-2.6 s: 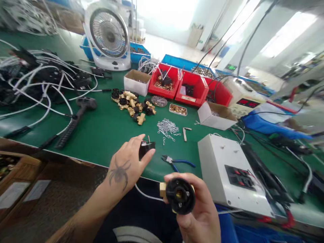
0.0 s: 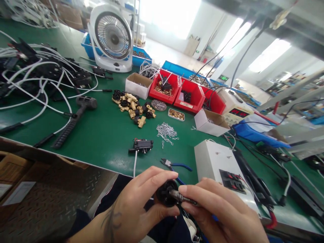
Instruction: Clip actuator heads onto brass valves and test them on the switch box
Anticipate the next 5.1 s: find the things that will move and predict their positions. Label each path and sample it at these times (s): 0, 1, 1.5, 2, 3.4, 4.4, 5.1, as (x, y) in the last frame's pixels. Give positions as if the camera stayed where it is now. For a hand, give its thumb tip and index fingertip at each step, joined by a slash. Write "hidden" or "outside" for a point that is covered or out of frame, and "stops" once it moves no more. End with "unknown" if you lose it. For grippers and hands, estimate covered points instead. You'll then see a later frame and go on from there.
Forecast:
brass valve with black round cap: (168, 193) (166, 192) (155, 174) (173, 193) (185, 203) (185, 201) (192, 220)
black actuator head with white cable: (143, 145) (143, 145) (143, 145) (148, 147) (183, 174) (178, 173) (182, 181)
L-shaped metal socket wrench: (182, 197) (182, 148) (182, 138) stops
left hand: (178, 208)/(179, 178) (177, 209)/(179, 180) (166, 189)/(164, 163) (151, 149)/(148, 136) (175, 206)/(178, 165) (178, 206)/(176, 167) (185, 222)/(178, 173)

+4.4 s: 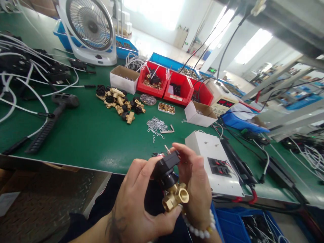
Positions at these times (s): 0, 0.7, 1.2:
brass valve with black round cap: (174, 191) (179, 208) (188, 217)
black actuator head with white cable: (166, 165) (170, 172) (182, 180)
left hand: (168, 196)/(164, 159) (175, 210)/(164, 165) (172, 207)/(169, 170)
right hand: (205, 153)/(180, 145) (204, 129)/(201, 130) (223, 170)/(186, 162)

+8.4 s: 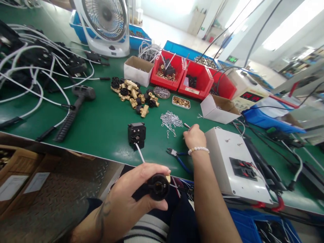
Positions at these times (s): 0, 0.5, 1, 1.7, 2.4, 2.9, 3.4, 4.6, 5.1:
brass valve with black round cap: (158, 186) (157, 184) (161, 188) (162, 193) (163, 193) (162, 183) (164, 193) (163, 188) (173, 197)
L-shaped metal socket wrench: (187, 126) (197, 133) (196, 184) (178, 182) hidden hidden hidden (195, 139) (195, 139)
left hand: (171, 196)/(168, 174) (166, 196)/(167, 168) (173, 210)/(172, 174) (177, 206)/(175, 178) (175, 209)/(178, 180) (173, 196)/(174, 171) (175, 203)/(180, 177) (176, 212)/(177, 176) (188, 227)/(187, 185)
right hand: (189, 133)/(189, 130) (197, 130)/(195, 131) (195, 186)/(182, 175) (177, 196)/(168, 198) (176, 190)/(169, 199) unknown

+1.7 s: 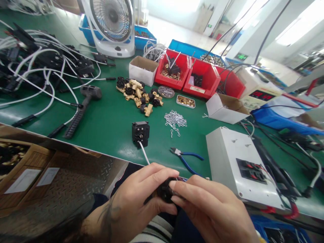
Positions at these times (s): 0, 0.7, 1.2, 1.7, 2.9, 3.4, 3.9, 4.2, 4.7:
brass valve with black round cap: (165, 190) (165, 191) (165, 181) (167, 190) (166, 186) (175, 195) (170, 183) (176, 197) (168, 212)
black actuator head with white cable: (140, 133) (140, 133) (140, 133) (140, 133) (140, 133) (140, 133) (140, 133) (140, 133) (150, 139)
L-shaped metal socket wrench: (181, 181) hidden hidden hidden (200, 139) stops
left hand: (179, 204)/(178, 177) (178, 208)/(181, 179) (176, 194)/(177, 169) (177, 201)/(183, 175) (178, 210)/(180, 175) (191, 226)/(190, 184) (195, 220)/(183, 170) (150, 150)/(146, 128) (155, 139)/(154, 135)
right hand: (180, 195)/(171, 196) (179, 188)/(172, 196) unknown

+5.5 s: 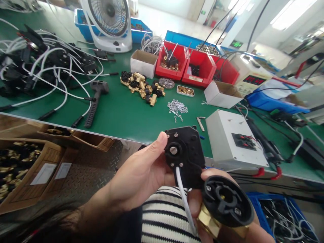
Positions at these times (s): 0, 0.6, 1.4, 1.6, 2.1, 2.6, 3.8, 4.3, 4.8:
brass valve with black round cap: (224, 208) (206, 179) (191, 181) (201, 182) (204, 181) (194, 183) (216, 181) (220, 183) (213, 178)
black actuator head with white cable: (184, 155) (176, 137) (175, 137) (182, 136) (183, 140) (188, 146) (211, 148) (215, 149) (204, 146)
left hand: (165, 131)/(195, 144) (159, 128)/(176, 121) (162, 128)/(173, 114) (170, 131)/(182, 119) (175, 142)/(187, 123) (189, 158)/(191, 119) (208, 188)/(205, 137) (217, 199)/(214, 139) (206, 185)/(203, 139)
right hand: outside/(193, 175) (221, 193)/(198, 161) (209, 187)/(186, 163) (227, 186)/(196, 162) (230, 182)/(198, 161) (213, 180)/(192, 161) unknown

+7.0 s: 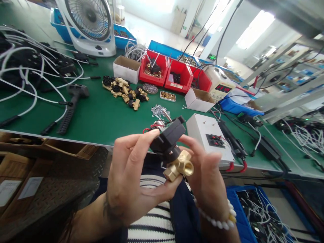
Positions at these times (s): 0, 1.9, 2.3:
brass valve with black round cap: (178, 163) (171, 170) (164, 174)
black actuator head with white cable: (168, 136) (124, 119) (139, 124)
left hand: (174, 169)/(161, 130) (116, 116)/(126, 101) (138, 119)/(137, 110)
right hand: (215, 151)/(175, 135) (177, 167)/(166, 156) (162, 187)/(164, 160)

